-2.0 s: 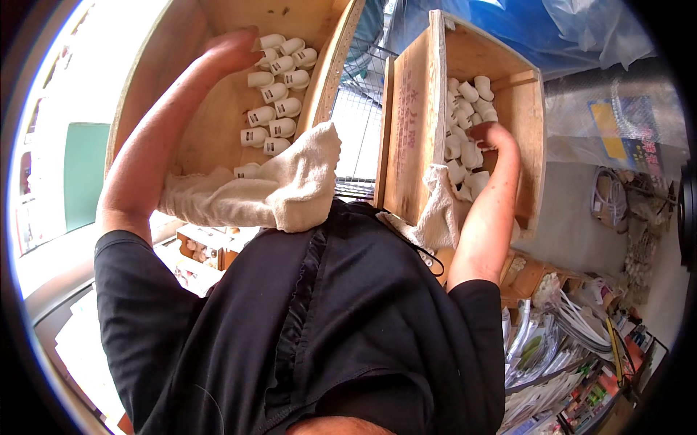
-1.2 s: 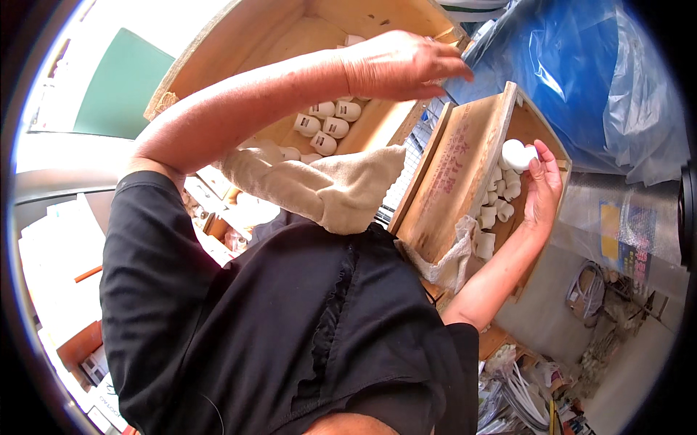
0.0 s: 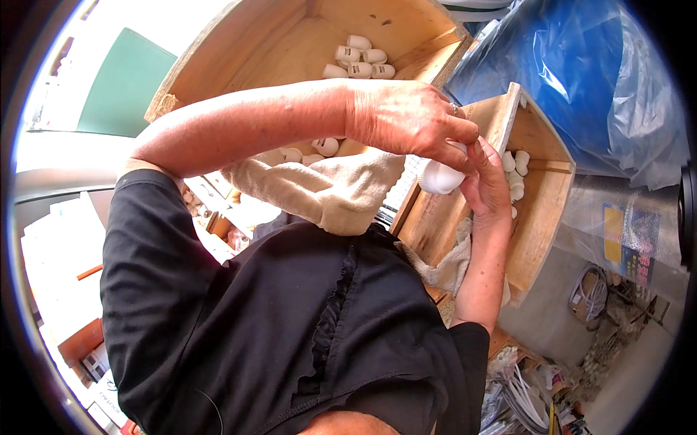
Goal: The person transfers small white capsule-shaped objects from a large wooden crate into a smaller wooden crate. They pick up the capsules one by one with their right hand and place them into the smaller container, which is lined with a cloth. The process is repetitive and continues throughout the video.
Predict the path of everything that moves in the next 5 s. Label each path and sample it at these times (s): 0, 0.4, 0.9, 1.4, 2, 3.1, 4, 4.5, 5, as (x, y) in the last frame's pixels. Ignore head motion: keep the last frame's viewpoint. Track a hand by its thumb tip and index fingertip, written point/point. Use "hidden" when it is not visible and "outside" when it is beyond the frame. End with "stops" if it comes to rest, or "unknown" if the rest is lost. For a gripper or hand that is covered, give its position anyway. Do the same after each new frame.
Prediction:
white plastic elbow fitting: (442, 173) (442, 170) (387, 17) (308, 70) (318, 90) stops
white plastic elbow fitting: hidden hidden hidden hidden hidden hidden hidden (490, 156) (461, 162)
left hand: (431, 149)/(472, 162) (437, 150)/(472, 151) (381, 13)/outside (298, 66)/(306, 49) (305, 101)/(309, 94) (353, 59)/(350, 45) (421, 66)/(431, 50) (446, 168)/(481, 141) (444, 159)/(471, 145)
right hand: (479, 142)/(450, 125) (486, 136)/(457, 124) (490, 128)/(466, 117) (488, 128)/(464, 118) (485, 129)/(463, 118) (485, 183)/(487, 186) (507, 182)/(510, 188) (515, 149)/(511, 129) (488, 143)/(471, 134)

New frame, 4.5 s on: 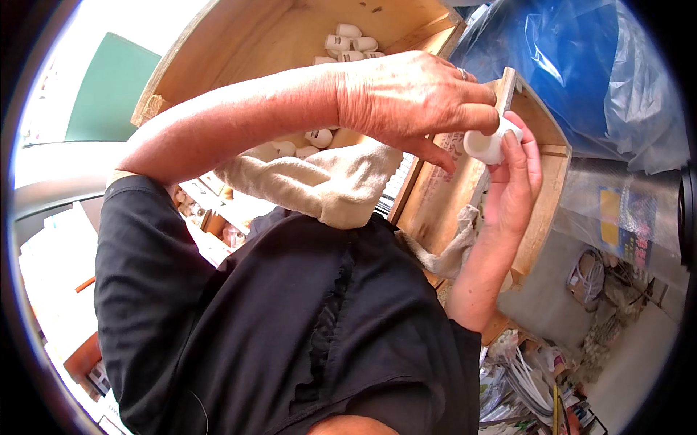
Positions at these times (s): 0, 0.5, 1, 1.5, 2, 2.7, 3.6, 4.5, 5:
white plastic elbow fitting: (490, 142) (460, 149) (457, 132) (338, 75) (298, 81) (304, 82) (301, 82) (261, 125) (269, 129)
left hand: (448, 156)/(483, 127) (444, 146)/(472, 132) (436, 124)/(448, 109) (325, 85)/(338, 58) (284, 91)/(294, 68) (291, 87)/(303, 67) (288, 86)/(296, 66) (250, 129)/(260, 113) (263, 131)/(268, 119)
right hand: (516, 135)/(510, 115) (487, 130)/(469, 121) (483, 123)/(461, 117) (480, 126)/(463, 117) (484, 130)/(463, 123) (487, 135)/(464, 123) unknown

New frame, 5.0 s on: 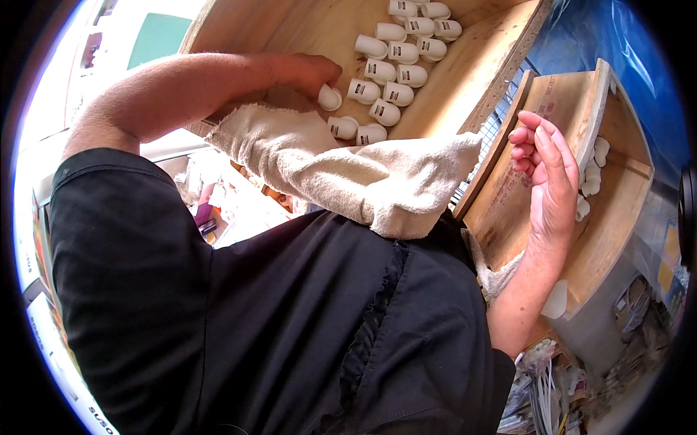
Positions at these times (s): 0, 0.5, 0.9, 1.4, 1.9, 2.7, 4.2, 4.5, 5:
white plastic elbow fitting: (329, 98) (330, 98) (336, 102) (342, 103) stops
white plastic elbow fitting: hidden hidden hidden hidden hidden (592, 234) (511, 135) stops
left hand: (322, 101)/(328, 88) (311, 101)/(329, 87) (316, 106)/(343, 96) (379, 60)/(407, 42) (420, 107)/(433, 87) (453, 101)/(461, 79) (478, 145)/(512, 113) (480, 146)/(513, 113) (483, 142)/(519, 112)
right hand: (545, 131)/(523, 117) (547, 131)/(525, 117) (545, 130)/(523, 117) (537, 130)/(518, 116) (593, 204)/(593, 196) (595, 235)/(604, 220) (536, 135)/(524, 109) stops

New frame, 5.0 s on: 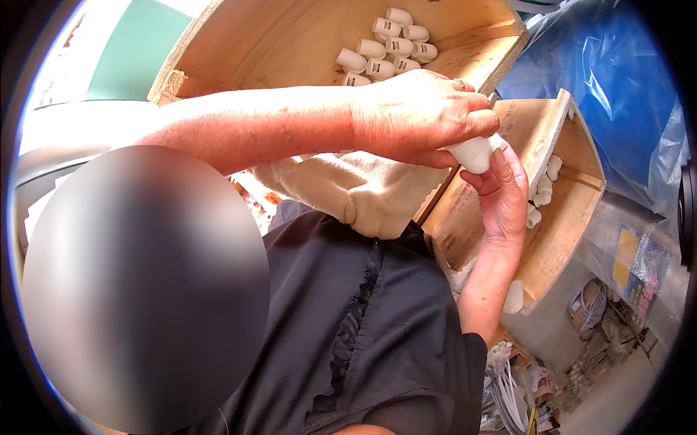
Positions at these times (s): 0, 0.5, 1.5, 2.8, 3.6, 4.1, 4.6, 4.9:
white plastic elbow fitting: (476, 151) (472, 148) (486, 83) (367, 43) (343, 35) (311, 67) (329, 69) (334, 74)
left hand: (449, 154)/(484, 131) (447, 149)/(480, 125) (482, 91)/(470, 78) (365, 41)/(369, 32) (347, 36)/(347, 20) (320, 63)/(309, 54) (319, 75)/(306, 75) (322, 82)/(306, 76)

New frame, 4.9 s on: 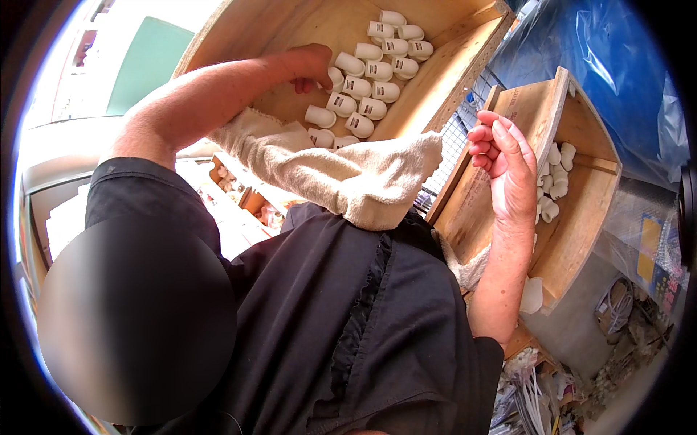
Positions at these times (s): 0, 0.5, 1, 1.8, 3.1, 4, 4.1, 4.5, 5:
white plastic elbow fitting: hidden hidden hidden hidden (490, 108) (358, 48) (315, 82) (291, 119) (291, 125)
left hand: (325, 88)/(311, 83) (333, 71)/(322, 65) (410, 91)/(404, 74) (422, 74)/(413, 59) (470, 125)/(486, 88) (359, 70)/(367, 44) (317, 96)/(333, 71) (281, 124)/(295, 116) (298, 131)/(301, 126)
right hand: (502, 123)/(482, 115) (503, 124)/(483, 115) (578, 194)/(578, 194) (553, 200)/(563, 202) (493, 134)/(514, 106) (481, 131)/(514, 96) (481, 131)/(510, 97) (478, 137)/(495, 104) (475, 137)/(487, 112)

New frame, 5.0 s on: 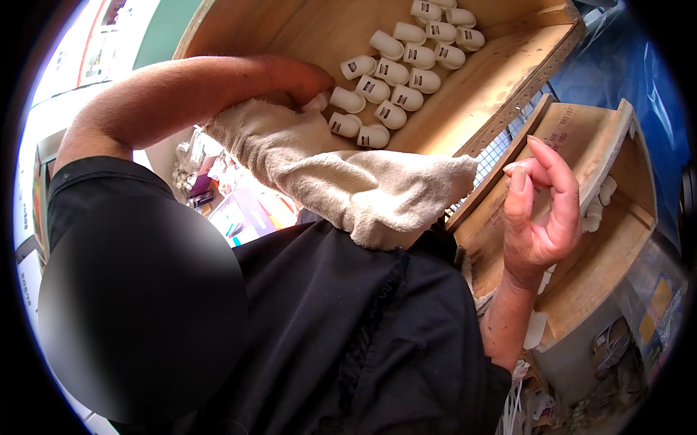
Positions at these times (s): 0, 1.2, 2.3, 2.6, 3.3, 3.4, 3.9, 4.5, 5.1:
white plastic elbow fitting: hidden hidden hidden hidden (563, 101) (549, 85) (469, 31) (321, 62) (332, 79)
left hand: (323, 110)/(328, 103) (396, 62)/(407, 38) (418, 69)/(425, 49) (434, 69)/(442, 51) (521, 97)/(550, 61) (531, 79)/(545, 52) (473, 9)/(483, 21) (328, 70)/(331, 56) (352, 43)/(368, 22)
right hand: (516, 169)/(537, 144) (585, 187)/(588, 180) (545, 186)/(557, 176) (573, 189)/(575, 185) (574, 124)/(591, 101) (546, 99)/(576, 80) (503, 81)/(538, 52) (528, 80)/(537, 54) (544, 78)/(558, 62)

